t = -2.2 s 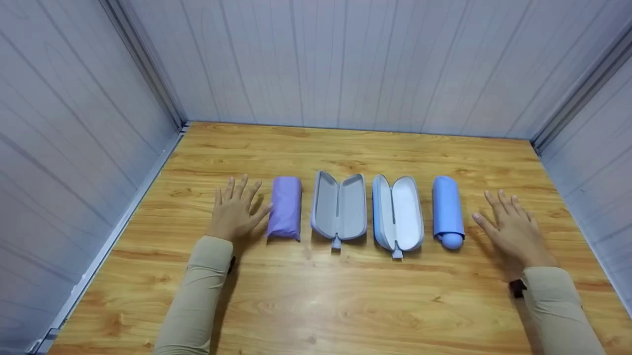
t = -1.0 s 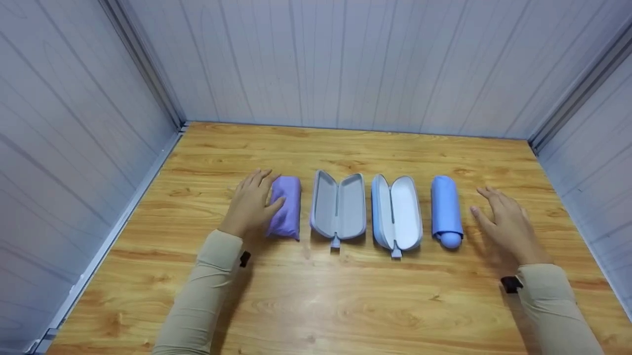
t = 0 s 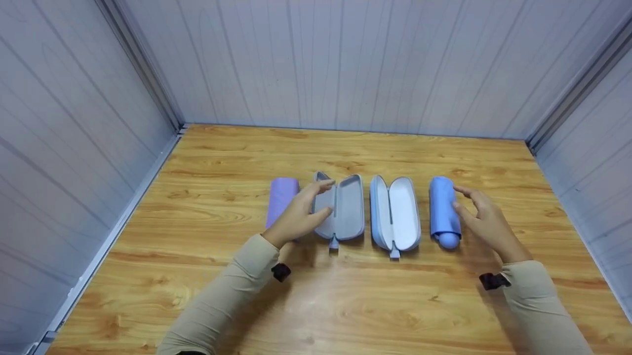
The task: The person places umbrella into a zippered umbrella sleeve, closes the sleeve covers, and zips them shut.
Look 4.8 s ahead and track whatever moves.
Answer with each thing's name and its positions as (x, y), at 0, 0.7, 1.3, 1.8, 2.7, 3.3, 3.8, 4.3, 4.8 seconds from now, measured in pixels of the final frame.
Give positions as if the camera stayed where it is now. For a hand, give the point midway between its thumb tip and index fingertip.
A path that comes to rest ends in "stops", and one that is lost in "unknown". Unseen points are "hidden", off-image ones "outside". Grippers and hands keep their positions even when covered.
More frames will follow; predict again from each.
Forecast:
left hand: (330, 191) (362, 197) (383, 196) (387, 196) (381, 199) stops
right hand: (451, 194) (433, 197) (420, 199) (415, 199) (412, 205) (413, 205) (412, 205) (413, 205) (433, 194)

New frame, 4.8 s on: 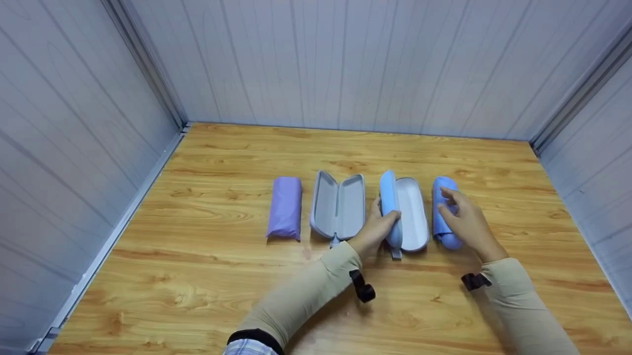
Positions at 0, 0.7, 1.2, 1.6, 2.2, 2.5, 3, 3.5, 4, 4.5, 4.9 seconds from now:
folded blue umbrella: (447, 212) (447, 212) (447, 213) (449, 212) (444, 207) (437, 202) (422, 202) (416, 205) (415, 211) stops
right hand: (436, 195) (446, 196) (445, 197) (448, 197) (444, 192) (438, 187) (422, 186) (417, 187) (413, 191) stops

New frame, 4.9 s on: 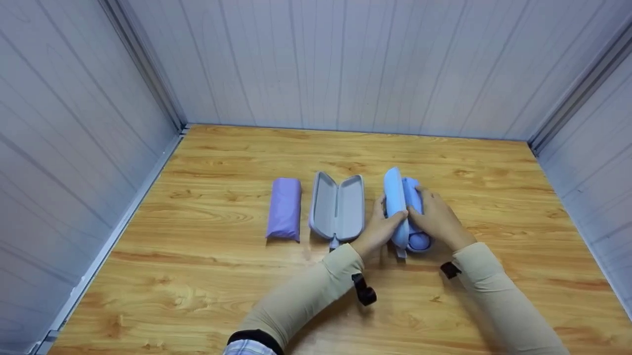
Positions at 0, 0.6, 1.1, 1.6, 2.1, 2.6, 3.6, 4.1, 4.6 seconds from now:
left hand: (393, 199) (395, 201) (399, 204) (407, 209) (411, 211) (413, 212) (409, 215) (405, 201) (397, 186)
right hand: (409, 193) (419, 208) (423, 207) (423, 210) (424, 211) (421, 207) (417, 203) stops

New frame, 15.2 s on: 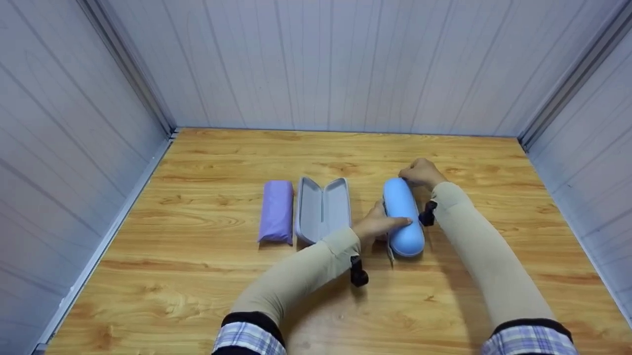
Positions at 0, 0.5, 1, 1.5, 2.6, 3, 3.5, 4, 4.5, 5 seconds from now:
right hand: (401, 175) (397, 177) (406, 176) (408, 181) (404, 184) (407, 187) (409, 190) (410, 192) (412, 196) (414, 202)

